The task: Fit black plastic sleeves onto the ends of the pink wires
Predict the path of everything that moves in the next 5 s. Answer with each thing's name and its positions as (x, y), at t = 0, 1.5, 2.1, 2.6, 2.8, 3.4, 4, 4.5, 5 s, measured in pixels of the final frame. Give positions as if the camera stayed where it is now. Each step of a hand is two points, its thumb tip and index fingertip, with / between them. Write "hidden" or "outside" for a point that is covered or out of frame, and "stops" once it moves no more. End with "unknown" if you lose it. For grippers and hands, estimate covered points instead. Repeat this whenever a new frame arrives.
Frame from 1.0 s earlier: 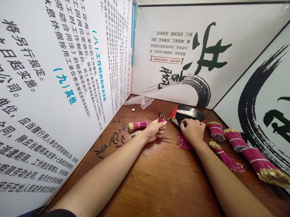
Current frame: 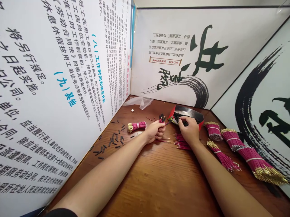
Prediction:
black plastic sleeve: (179, 118) (181, 118) (170, 120) (170, 119) (170, 120) (171, 119) (167, 119) hidden hidden
right hand: (180, 120)/(178, 120) (180, 119)/(178, 120) (171, 122)/(170, 123) (171, 121)/(170, 123) (172, 121)/(171, 123) (173, 120)/(171, 120) (168, 119)/(171, 118) (164, 121)/(169, 118) (165, 121)/(169, 119)

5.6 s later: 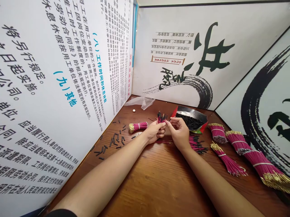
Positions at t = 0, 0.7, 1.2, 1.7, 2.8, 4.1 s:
left hand: (168, 124)/(163, 125) (166, 123)/(165, 124) (162, 128)/(163, 126) (160, 125)/(163, 125) (160, 124)/(160, 125) (164, 126)/(162, 125)
right hand: (167, 122)/(170, 120) (184, 123)/(181, 123) (181, 126)/(181, 126) (181, 126)/(180, 126) (181, 125)/(181, 126) (171, 120)/(169, 121)

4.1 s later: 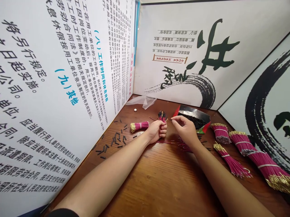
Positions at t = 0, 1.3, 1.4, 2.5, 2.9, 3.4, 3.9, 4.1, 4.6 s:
black plastic sleeve: hidden hidden hidden hidden hidden hidden (176, 120) (164, 125) hidden
right hand: (173, 120)/(171, 121) (169, 121)/(169, 120) (166, 123)/(169, 118) (186, 122)/(184, 120) (183, 126)/(182, 127) (183, 125)/(182, 126) (177, 122)/(176, 123) (168, 127)/(166, 127) (168, 127)/(166, 126)

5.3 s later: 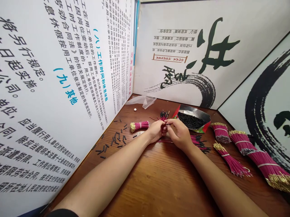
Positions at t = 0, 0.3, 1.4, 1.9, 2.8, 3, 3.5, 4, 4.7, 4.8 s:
right hand: (168, 126)/(166, 125) (168, 127)/(166, 126) (179, 120)/(175, 119) (175, 120)/(175, 118) (171, 120)/(173, 116) (185, 118)/(182, 115) (183, 125)/(182, 125) (184, 122)/(182, 122) (186, 121)/(182, 120) (184, 120)/(180, 120)

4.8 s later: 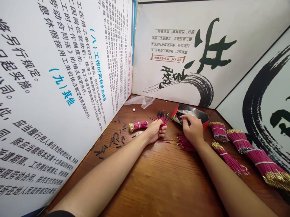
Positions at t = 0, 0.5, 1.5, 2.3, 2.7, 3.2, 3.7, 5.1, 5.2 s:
left hand: (164, 125)/(161, 125) (164, 127)/(163, 124) (167, 125)/(166, 125) (168, 125)/(167, 126) (168, 124)/(167, 126) (168, 123)/(165, 125) (169, 123)/(163, 124) (173, 127)/(168, 126) (173, 126)/(167, 126)
right hand: (183, 120)/(178, 120) (169, 125)/(164, 126) (170, 122)/(166, 118) (170, 122)/(168, 118) (169, 122)/(170, 122) (171, 123)/(169, 122) (177, 121)/(178, 120) (177, 123)/(180, 121) (177, 123)/(180, 122)

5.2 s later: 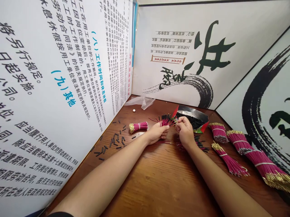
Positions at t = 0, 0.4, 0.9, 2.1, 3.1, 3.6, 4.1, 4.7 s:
left hand: (173, 127)/(167, 127) (172, 127)/(166, 127) (172, 126)/(166, 127) (172, 126)/(166, 127) (169, 122)/(164, 126) (170, 123)/(164, 126) (170, 124)/(165, 126) (171, 126)/(166, 126)
right hand: (177, 124)/(180, 123) (177, 125)/(179, 124) (177, 123)/(176, 123) (178, 124)/(172, 125) (167, 122)/(170, 117) (167, 122)/(169, 117) (168, 122)/(168, 123) (170, 121)/(171, 124)

